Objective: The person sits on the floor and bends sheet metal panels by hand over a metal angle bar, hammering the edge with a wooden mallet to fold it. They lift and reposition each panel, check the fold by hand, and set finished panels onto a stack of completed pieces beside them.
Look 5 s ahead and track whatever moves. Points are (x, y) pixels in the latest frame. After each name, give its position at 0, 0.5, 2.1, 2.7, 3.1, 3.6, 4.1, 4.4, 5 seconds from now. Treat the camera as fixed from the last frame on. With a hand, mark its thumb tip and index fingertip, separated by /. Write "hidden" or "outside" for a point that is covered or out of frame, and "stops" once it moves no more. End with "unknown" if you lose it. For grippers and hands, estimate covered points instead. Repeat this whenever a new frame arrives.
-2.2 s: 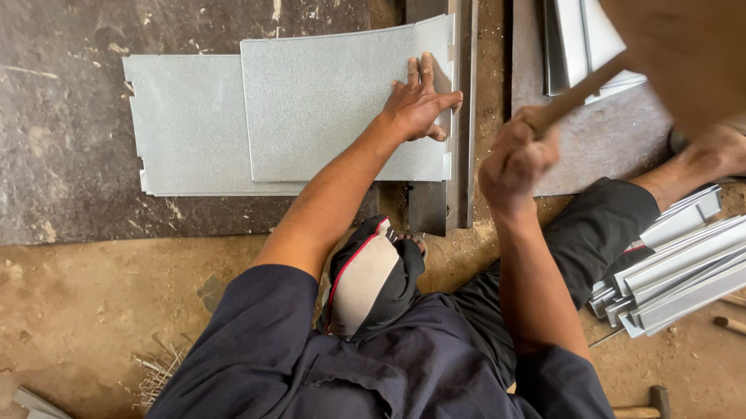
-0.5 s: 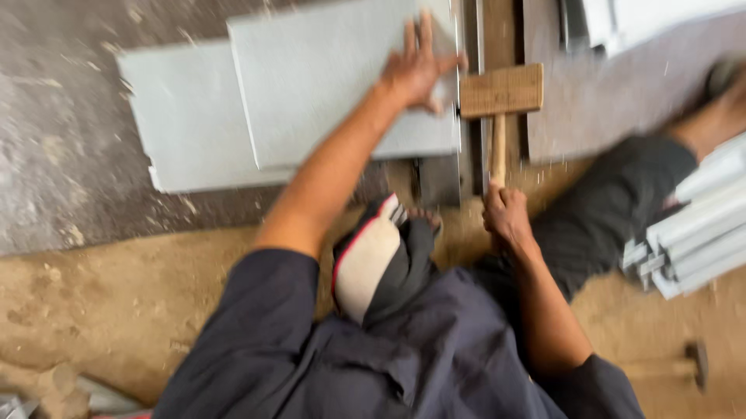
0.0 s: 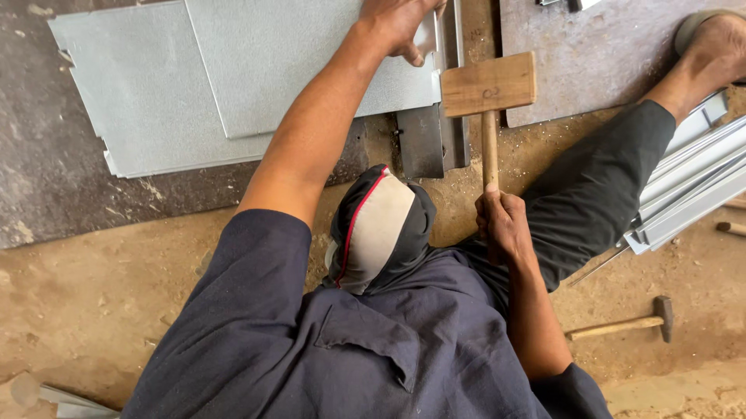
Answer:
wooden mallet: (488, 102) (533, 85) (567, 100) (650, 50) (518, 26) (625, 47) outside (555, 2) (575, 61)
notched sheet metal panel: (315, 49) (316, 51) (311, 55) (318, 37) (314, 37) (315, 37) (320, 29) (321, 36) (318, 37)
left hand: (420, 60)/(431, 10) (422, 57)/(432, 8) (412, 73)/(429, 17) (410, 77)/outside (407, 78)/outside (407, 74)/outside (403, 80)/outside (403, 81)/outside (404, 71)/outside
right hand: (494, 184)/(485, 212) (505, 187)/(497, 205) (496, 190)/(481, 209) (534, 136)/(509, 135) (487, 124)/(481, 150) (528, 122)/(500, 141) (503, 84)/(485, 111) (507, 92)/(482, 120) (508, 133)/(482, 164)

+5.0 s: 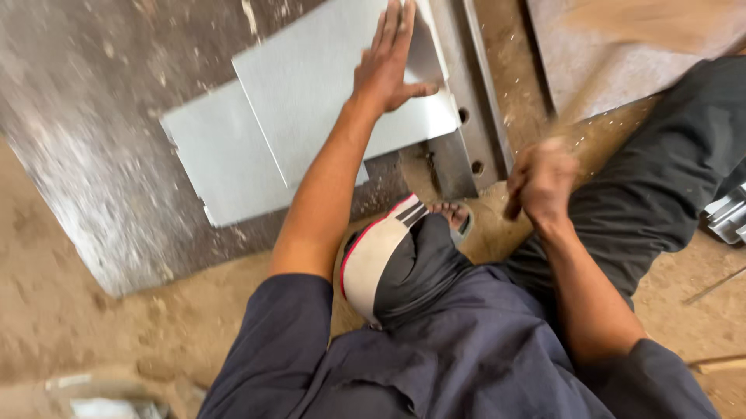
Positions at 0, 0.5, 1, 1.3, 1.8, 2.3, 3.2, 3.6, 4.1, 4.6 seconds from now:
wooden mallet: (629, 35) (595, 62) (592, 60) (586, 73) stops
notched sheet metal panel: (344, 81) (343, 72) (261, 68) (317, 155) (330, 171) (332, 172) (314, 179) (286, 178) (243, 39) outside
left hand: (434, 88)/outside (381, 138)/(393, 96) (224, 86)/(195, 54) (308, 133)/(291, 110) (304, 123)/(313, 91) (309, 126)/(313, 88) (290, 148)/(276, 90) (275, 187)/(255, 154) (189, 112)/(150, 96) outside
right hand: (555, 136)/(529, 174) (553, 131)/(544, 150) (556, 125)/(578, 124) (468, 129)/(485, 93) (313, 121)/(341, 44) (308, 110)/(327, 32) (326, 111)/(348, 74) (338, 192)/(335, 170) (374, 138)/(403, 96) outside

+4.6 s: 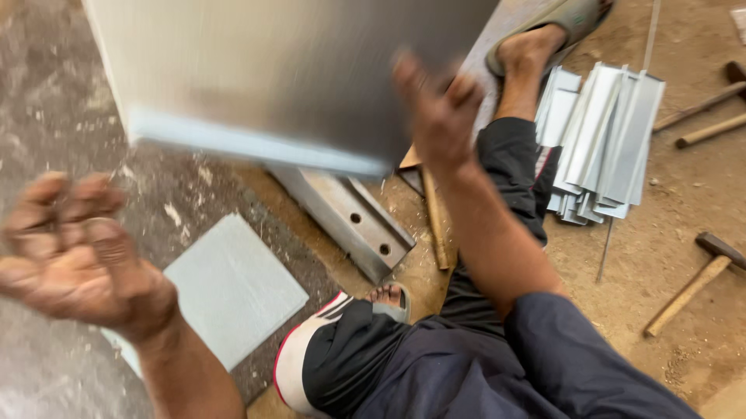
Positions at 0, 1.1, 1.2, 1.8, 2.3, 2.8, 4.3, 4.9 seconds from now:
notched sheet metal panel: (291, 70) hidden hidden (349, 94) stops
notched sheet metal panel: (221, 297) (212, 316) (213, 321) (244, 302) (228, 360) (243, 365) (255, 234) (247, 243)
left hand: (117, 205)/(31, 197) (242, 361)/(237, 360) (244, 369)/(242, 369) (286, 352)/(291, 353) outside (200, 411)/outside (266, 248)/(236, 237) (326, 214)/(320, 189)
right hand: (418, 83)/(415, 70) (293, 293)/(295, 280) (291, 292)/(296, 281) (297, 275)/(301, 271) (296, 279)/(296, 277) (313, 279)/(312, 276) (338, 208)/(346, 213) (355, 208)/(357, 204)

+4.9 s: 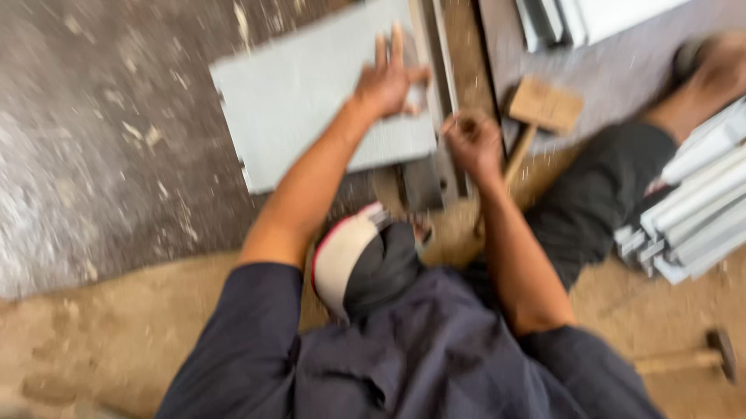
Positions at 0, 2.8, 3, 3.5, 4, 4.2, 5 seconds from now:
wooden mallet: (539, 119) (511, 140) (484, 140) (464, 15) outside outside outside
notched sheet metal panel: (321, 99) (319, 114) (319, 97) (320, 107) stops
left hand: (415, 117)/(425, 85) (414, 117)/(421, 82) (413, 115)/(422, 71) (419, 126)/(429, 78) (420, 127)/(432, 74) (420, 127)/(430, 77) (421, 125)/(433, 71)
right hand: (450, 129)/(454, 126) (499, 221)/(488, 244) (484, 202)/(480, 227) (471, 91)/(470, 121) (478, 79)/(471, 105) (459, 94)/(466, 113) (523, 62)/(497, 88)

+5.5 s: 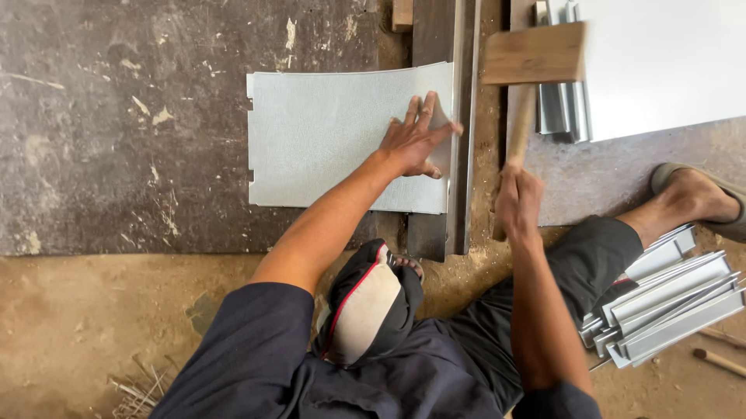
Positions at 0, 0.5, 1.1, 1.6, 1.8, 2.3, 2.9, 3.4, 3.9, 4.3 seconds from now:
wooden mallet: (532, 72) (550, 176) (481, 196) (501, 159) (563, 161) (572, 128) (551, 130) (568, 173) (556, 206) (477, 197)
notched sheet metal panel: (350, 140) (347, 141) (348, 145) (348, 142) (348, 141) (351, 142) (345, 140) (345, 152) (345, 166) (345, 142)
left hand: (435, 178)/(456, 123) (430, 180)/(431, 109) (424, 180)/(432, 115) (424, 180)/(435, 116) (426, 181)/(434, 114) (427, 182)/(436, 115) (436, 176)/(441, 105) (435, 178)/(442, 108) (433, 178)/(442, 112) (430, 177)/(451, 143)
right hand: (508, 163)/(494, 189) (490, 237)/(484, 251) (480, 269)/(469, 290) (477, 235)/(469, 256) (497, 218)/(476, 237) (507, 186)/(492, 201) (506, 186)/(488, 207) (515, 232)/(494, 248) (514, 266)/(493, 281) (470, 255)/(465, 275)

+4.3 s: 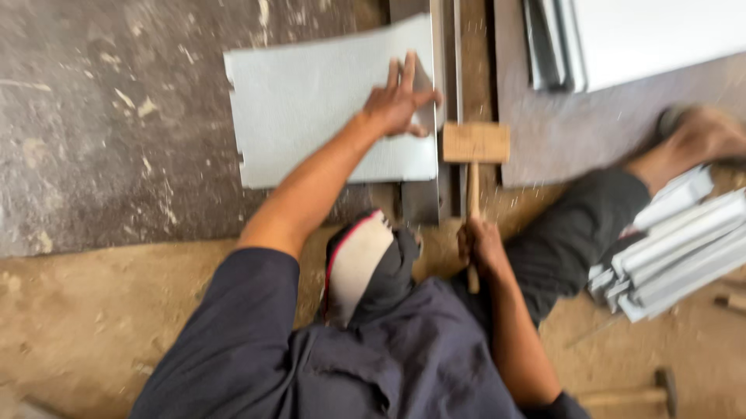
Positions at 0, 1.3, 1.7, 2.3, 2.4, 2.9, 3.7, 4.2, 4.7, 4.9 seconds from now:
wooden mallet: (474, 155) (529, 190) (495, 181) (502, 178) (502, 170) (502, 67) (573, 30) (524, 19) (655, 16) (525, 17)
notched sheet metal panel: (332, 111) (332, 127) (332, 123) (338, 114) stops
left hand: (423, 138)/(442, 100) (429, 140)/(427, 113) (424, 141)/(428, 109) unknown
right hand: (471, 216)/(468, 237) (484, 258)/(474, 270) (480, 269)/(472, 281) (490, 258)/(478, 276) (482, 247)/(472, 270) (490, 148)/(481, 173) (496, 134)/(491, 163) (495, 129)/(486, 154) (519, 107)/(500, 130) (506, 115)/(491, 144)

